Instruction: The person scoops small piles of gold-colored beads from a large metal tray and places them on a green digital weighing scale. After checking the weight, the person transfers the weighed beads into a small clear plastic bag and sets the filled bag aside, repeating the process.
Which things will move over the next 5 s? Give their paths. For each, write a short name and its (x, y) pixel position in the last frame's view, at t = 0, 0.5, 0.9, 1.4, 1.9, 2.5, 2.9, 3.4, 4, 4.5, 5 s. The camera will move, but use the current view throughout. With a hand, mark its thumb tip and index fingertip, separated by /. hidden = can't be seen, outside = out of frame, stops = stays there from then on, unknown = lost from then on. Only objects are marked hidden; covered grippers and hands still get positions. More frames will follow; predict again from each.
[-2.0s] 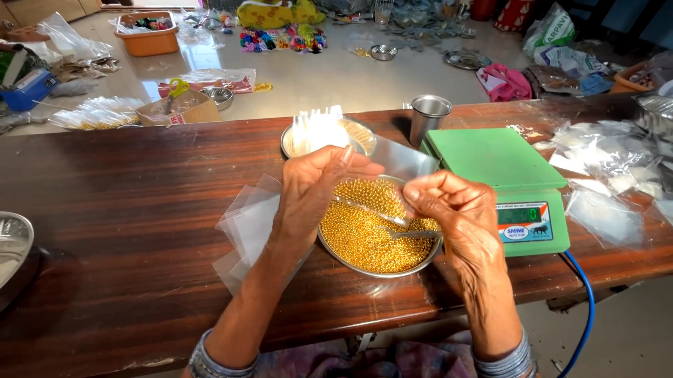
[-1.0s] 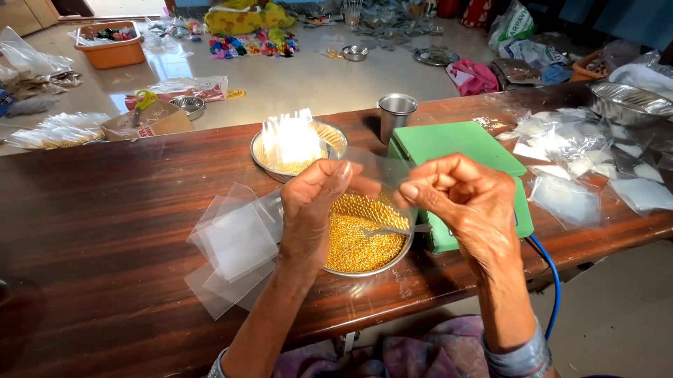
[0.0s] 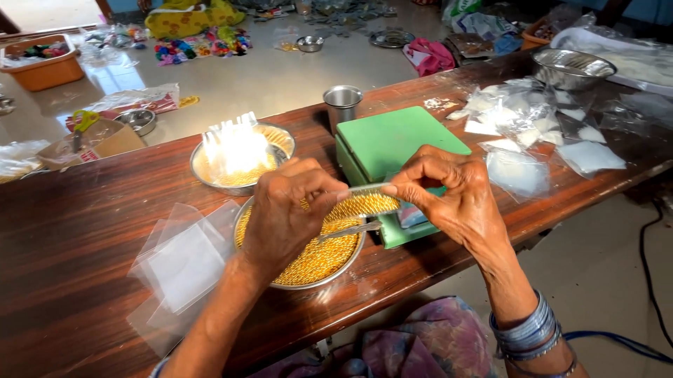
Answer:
small clear plastic bag of gold beads: (363, 201) (398, 109) (400, 128) (406, 134) stops
left hand: (348, 189)/(335, 190) (359, 125)/(363, 108) (356, 155)/(371, 137) (353, 164)/(376, 121) (351, 150)/(362, 112) (335, 141)/(342, 103) (303, 110)/(300, 67) (298, 107)/(298, 61) (311, 119)/(312, 73) (329, 126)/(331, 88) (314, 114)/(307, 75)
right hand: (389, 186)/(395, 183) (428, 110)/(443, 107) (445, 133)/(428, 120) (518, 169)/(519, 160) (568, 215)/(569, 208) (549, 203)/(547, 196) (601, 162)/(597, 161) (592, 193)/(593, 190) (599, 202)/(597, 198) (587, 194)/(583, 190) (569, 183)/(566, 177)

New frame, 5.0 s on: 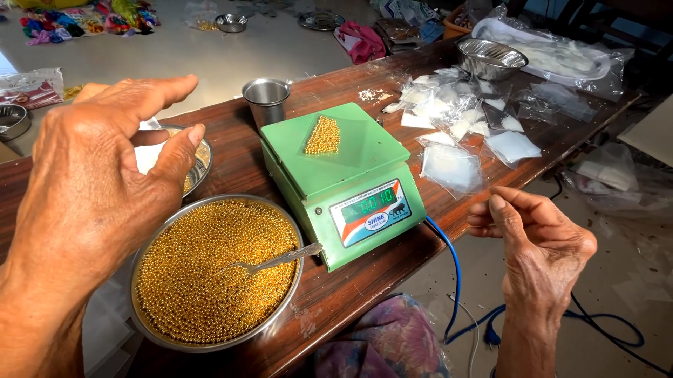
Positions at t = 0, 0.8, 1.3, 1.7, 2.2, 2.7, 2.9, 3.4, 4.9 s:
small clear plastic bag of gold beads: (334, 139) (334, 139) (334, 139) (340, 128) (347, 144) (275, 137) (182, 118) (150, 166) (131, 176)
left hand: (201, 135)/(184, 81) (311, 186)/(267, 111) (345, 187)/(313, 131) (376, 165)/(346, 150) (342, 191)/(341, 185) (235, 102)/(208, 118) (122, 83)/(131, 100) (108, 148)/(108, 160) (82, 138)/(92, 162)
right hand: (501, 196)/(497, 188) (350, 130)/(395, 147) (399, 121)/(400, 128) (367, 109)/(371, 125) (398, 159)/(368, 137) (308, 134)/(308, 74) (221, 117)/(213, 85) (169, 158)/(158, 157) (153, 183)/(146, 179)

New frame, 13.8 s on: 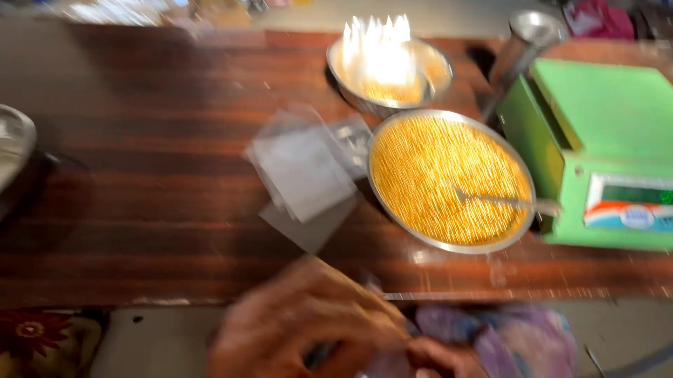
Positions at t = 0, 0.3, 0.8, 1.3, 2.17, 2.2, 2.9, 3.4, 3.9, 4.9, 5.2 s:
small clear plastic bag: hidden (402, 360) (392, 364) (409, 377) (374, 359) (371, 362) (390, 356) (379, 340) (371, 343) (326, 282) (333, 262)
left hand: (376, 300)/(367, 295) (384, 343)/(377, 333) (379, 361)/(373, 313) outside/(415, 327) (384, 346)/(359, 309) (377, 348)/(356, 314) (362, 356)/(367, 338) (376, 370)/(372, 355) (363, 375)/(374, 329) (334, 304)/(340, 258) (324, 283)/(329, 235)

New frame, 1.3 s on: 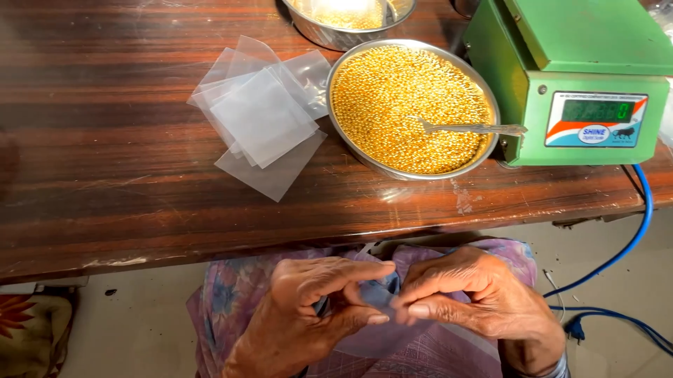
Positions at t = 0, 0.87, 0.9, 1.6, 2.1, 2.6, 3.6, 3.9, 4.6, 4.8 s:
small clear plastic bag: (381, 313) (346, 300) (343, 302) (361, 295) (348, 279) (342, 284) (290, 223) (295, 201) (348, 25) (359, 42)
left hand: (382, 321)/(386, 264) (355, 285)/(327, 250) (348, 288)/(325, 256) (334, 297)/(337, 279) (346, 308)/(341, 294) (335, 314)/(344, 269) (300, 246)/(303, 197) (287, 224)/(289, 172) (360, 64)/outside (380, 80)/(364, 13)
right hand: (413, 314)/(401, 310) (363, 315)/(376, 309) (358, 311)/(375, 310) (383, 298)/(385, 282) (389, 277)/(398, 263) (391, 300)/(403, 272) (374, 277)/(359, 235) (411, 121)/(432, 110) (392, 138)/(400, 121) (395, 123)/(382, 105)

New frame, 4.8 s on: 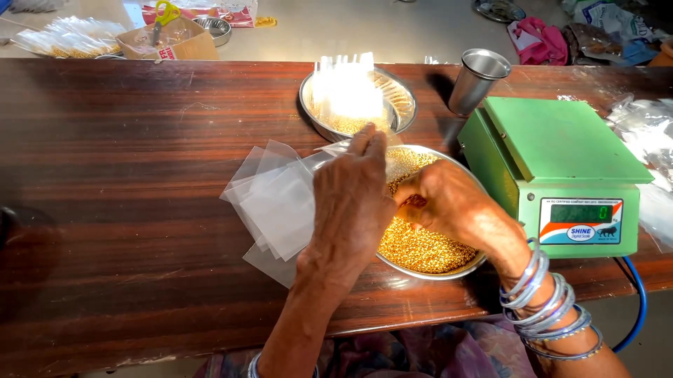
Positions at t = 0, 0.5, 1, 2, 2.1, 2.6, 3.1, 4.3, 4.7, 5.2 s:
small clear plastic bag: (373, 155) (411, 175) (410, 191) (382, 174) (379, 180) (414, 192) (410, 190) (422, 197) (436, 199) (442, 193)
left hand: (391, 185)/(377, 135) (390, 182)/(390, 161) (397, 187)/(388, 176) (360, 178)/(365, 147) (364, 182)/(370, 152) (395, 194)/(403, 169) (392, 188)/(400, 168) (414, 168)/(417, 173) (436, 179)/(430, 175) (440, 172)/(434, 152)
right hand: (405, 216)/(392, 199) (458, 180)/(448, 171) (419, 179)/(410, 169) (399, 218)/(395, 201) (409, 211)/(402, 199) (442, 171)/(431, 158) (461, 173)/(449, 172) (465, 191)/(465, 183) (475, 187)/(474, 180) (486, 179)/(487, 175)

